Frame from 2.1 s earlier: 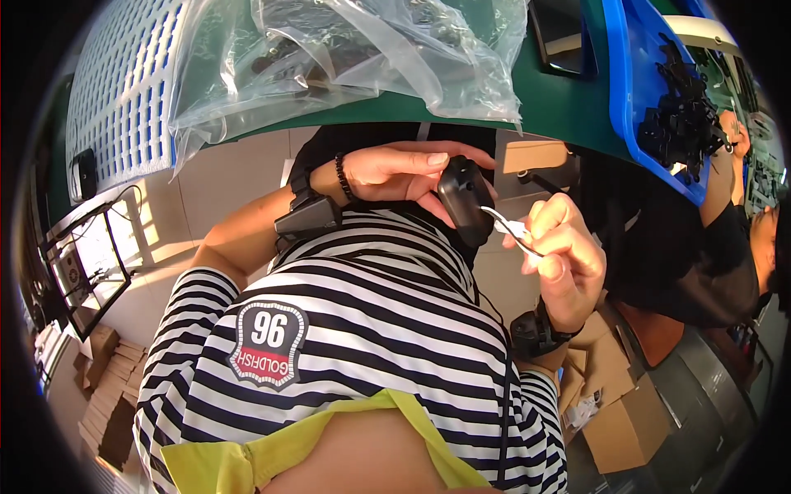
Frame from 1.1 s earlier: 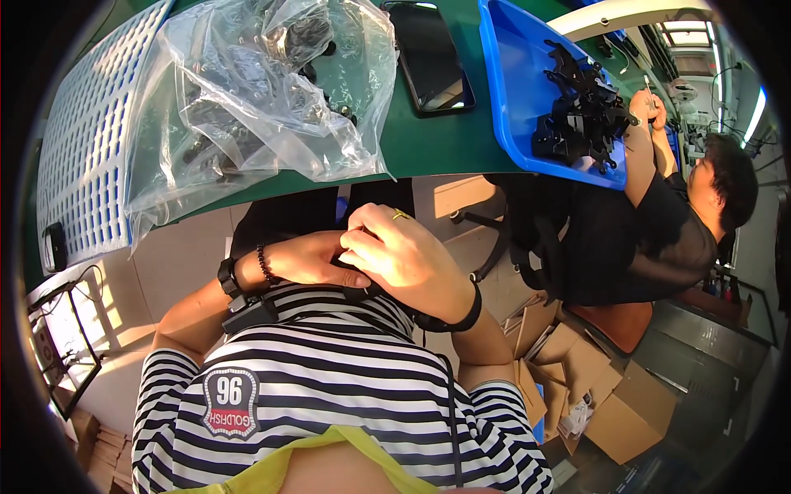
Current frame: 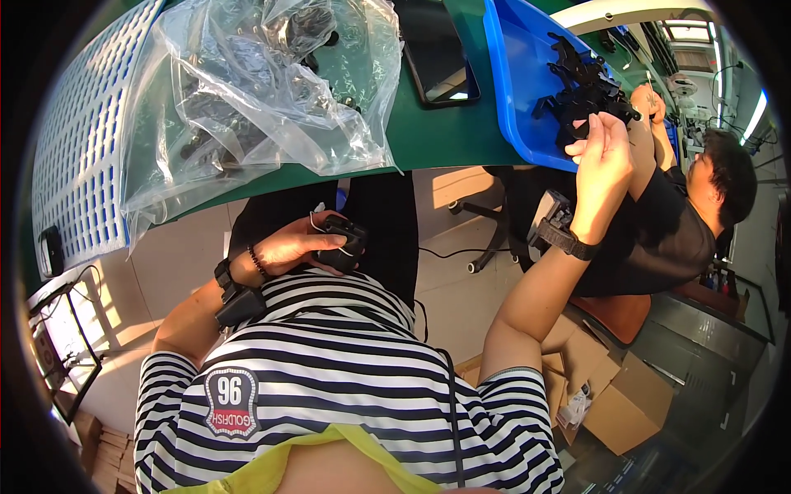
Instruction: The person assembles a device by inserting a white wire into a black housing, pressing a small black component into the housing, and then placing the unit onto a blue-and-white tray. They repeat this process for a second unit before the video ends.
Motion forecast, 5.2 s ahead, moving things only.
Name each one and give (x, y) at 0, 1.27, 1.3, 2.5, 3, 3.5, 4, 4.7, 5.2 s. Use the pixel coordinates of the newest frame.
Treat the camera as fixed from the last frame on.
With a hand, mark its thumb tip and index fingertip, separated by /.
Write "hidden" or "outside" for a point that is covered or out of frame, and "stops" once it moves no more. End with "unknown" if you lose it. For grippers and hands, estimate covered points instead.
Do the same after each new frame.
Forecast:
black housing with white wire: (342, 243) (352, 226) (351, 227) (343, 224) (343, 224) (353, 239) (351, 235) (349, 229) (342, 233)
black mounting bracket: hidden (388, 232) (387, 232) (367, 228) (371, 229) (379, 250) (375, 242) (371, 232) hidden
small black thumb screw: hidden hidden hidden hidden hidden hidden hidden (408, 222) (359, 236)
left hand: (342, 238)/(352, 229) (350, 217)/(357, 208) (351, 217)/(358, 208) (351, 223)/(360, 206) (356, 250)/(360, 215) (364, 265)/(367, 231) unknown
right hand: (588, 117)/(586, 114) (392, 274)/(382, 263) (388, 272)/(378, 261) (374, 250)/(365, 231) (374, 252)/(360, 235) (421, 112)/(414, 95) (357, 105)/(349, 79) (409, 227)/(408, 208) (367, 240)/(362, 229)

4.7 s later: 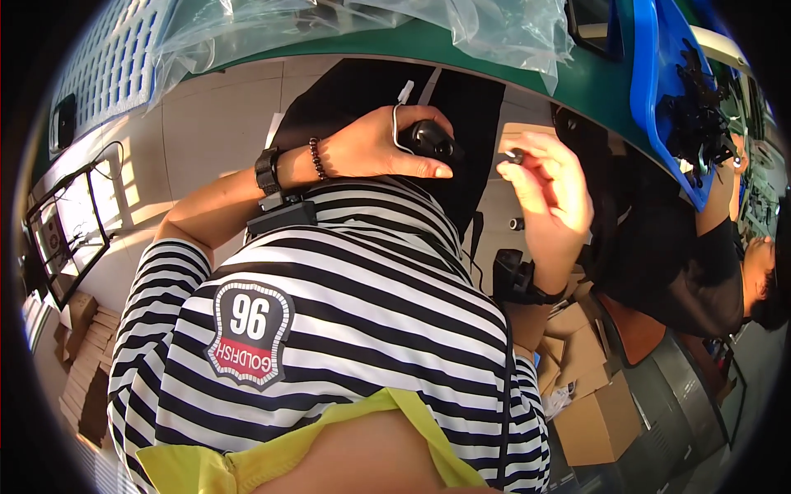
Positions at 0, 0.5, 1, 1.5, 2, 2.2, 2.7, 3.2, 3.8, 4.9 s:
black housing with white wire: (431, 142) (422, 144) (402, 148) (408, 150) (393, 154) (393, 161) (388, 159) (385, 149) (390, 155) (386, 179)
small black thumb screw: (514, 156) (444, 153) hidden hidden hidden hidden hidden hidden hidden hidden
left hand: (443, 180)/(447, 143) (438, 182)/(441, 142) (412, 181)/(425, 148) (413, 184)/(428, 155) (405, 187)/(416, 153) (406, 195)/(417, 158) (395, 190)/(408, 154) (396, 181)/(405, 146) (402, 186)/(412, 153) (397, 212)/(413, 170)
right hand: (512, 162)/(519, 140) (451, 160)/(451, 145) (420, 169)/(429, 157) (414, 171)/(438, 163) (405, 181)/(424, 175) (405, 192)/(420, 186) (390, 179)/(411, 173) (397, 178)/(408, 171) (410, 179)/(417, 172) (401, 201)/(417, 197)

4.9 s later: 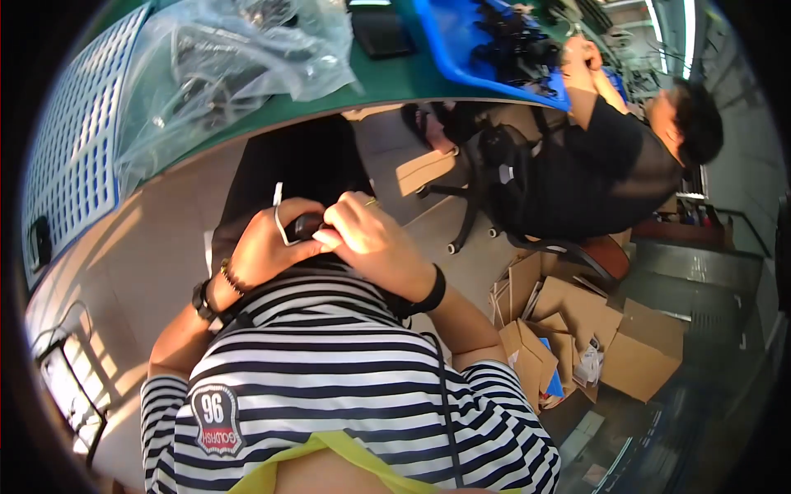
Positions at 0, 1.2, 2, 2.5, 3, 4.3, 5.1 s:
black housing with white wire: (307, 227) (333, 216) (334, 210) (333, 206) (342, 206) (363, 191) (362, 193)
small black thumb screw: hidden hidden (356, 209) hidden hidden (382, 191) (389, 197)
left hand: (327, 249)/(324, 212) (347, 245)/(349, 206) (350, 234)/(348, 200) (351, 229)/(348, 200) (360, 228)/(356, 198) (379, 212)/(372, 195) (381, 215)/(372, 199)
right hand: (323, 234)/(333, 225) (346, 235)/(358, 225) (347, 219)/(361, 205) (341, 205)/(360, 197) (355, 213)/(367, 206) (381, 192)/(389, 188) (378, 194)/(388, 191)

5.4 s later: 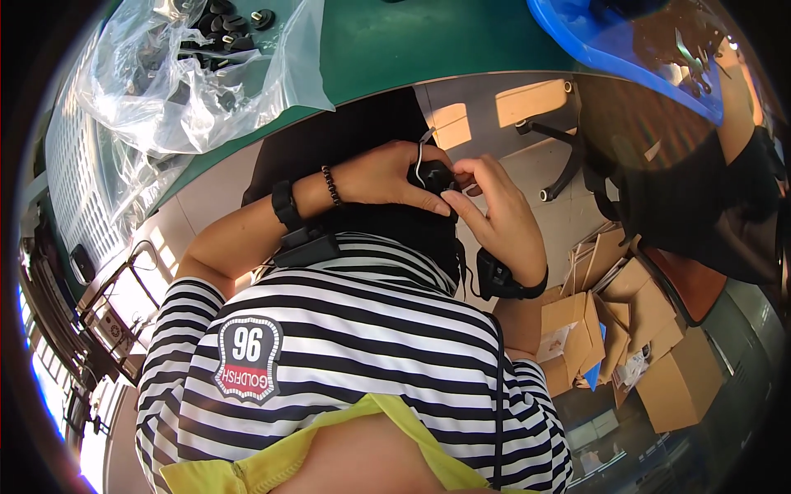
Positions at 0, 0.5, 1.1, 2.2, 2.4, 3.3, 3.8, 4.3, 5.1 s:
right hand: (452, 184)/(462, 171) (449, 178)/(460, 162) (442, 175)/(457, 152) stops

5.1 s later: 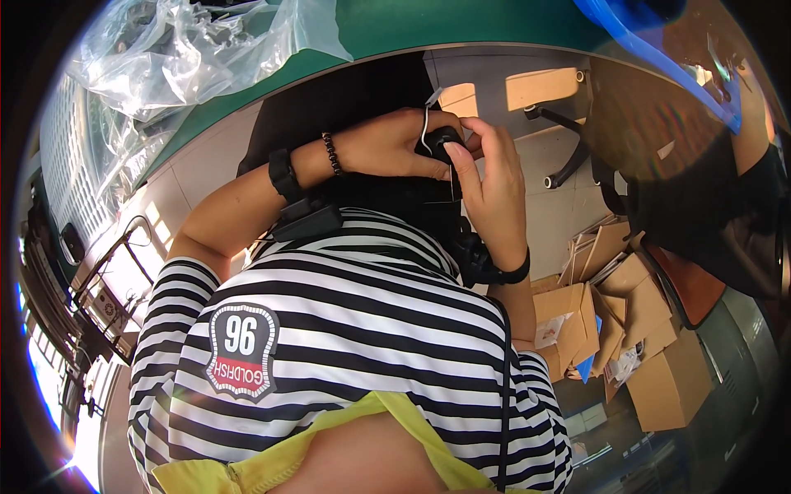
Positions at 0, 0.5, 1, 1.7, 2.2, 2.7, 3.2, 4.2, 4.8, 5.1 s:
black mounting bracket: (454, 184) (445, 171) (449, 149) hidden hidden hidden hidden hidden hidden hidden
small black thumb screw: hidden hidden (466, 146) (475, 168) hidden hidden hidden hidden hidden hidden
right hand: (455, 150)/(467, 123) (459, 148)/(468, 122) (447, 163)/(470, 120) (461, 169)/(475, 117) (449, 142)/(462, 113) (449, 150)/(464, 120) (457, 155)/(474, 126) (451, 153)/(469, 126) stops

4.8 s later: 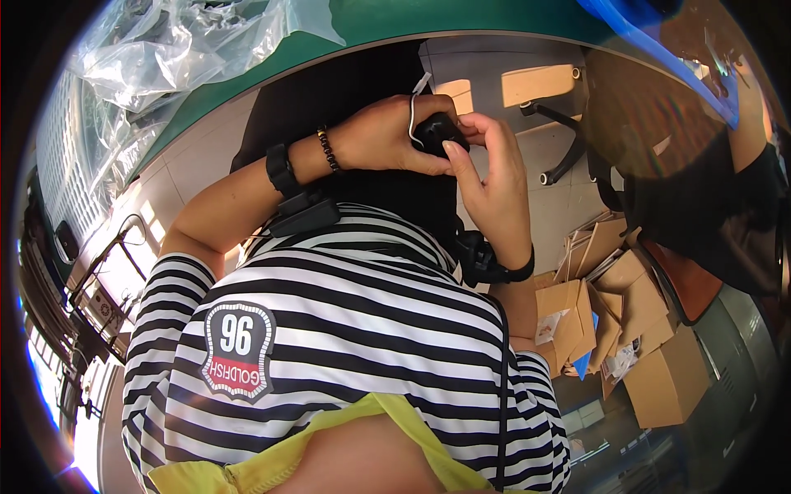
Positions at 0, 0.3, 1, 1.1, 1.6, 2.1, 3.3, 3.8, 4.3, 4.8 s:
black housing with white wire: (439, 135) (440, 134) (439, 134) (441, 132) (436, 138) (434, 133) (446, 140) (504, 103) (465, 116) (457, 124)
black mounting bracket: hidden hidden hidden hidden hidden hidden (426, 150) (469, 96) (427, 105) (418, 115)
left hand: (448, 168)/(455, 129) (449, 169)/(458, 127) (443, 169)/(450, 128) (442, 166)/(453, 126) (429, 159)/(444, 123) (431, 157)/(440, 120) (444, 171)/(477, 111) (442, 143)/(462, 133) (443, 115)/(472, 98) (446, 140)/(478, 117)
right hand: (449, 143)/(463, 120) (451, 142)/(466, 119) (448, 142)/(464, 118) (451, 140)/(469, 119) (440, 141)/(462, 122) (438, 142)/(456, 122) (444, 158)/(462, 127) (504, 129)/(513, 107) (462, 144)/(493, 110) (497, 148)/(506, 121)

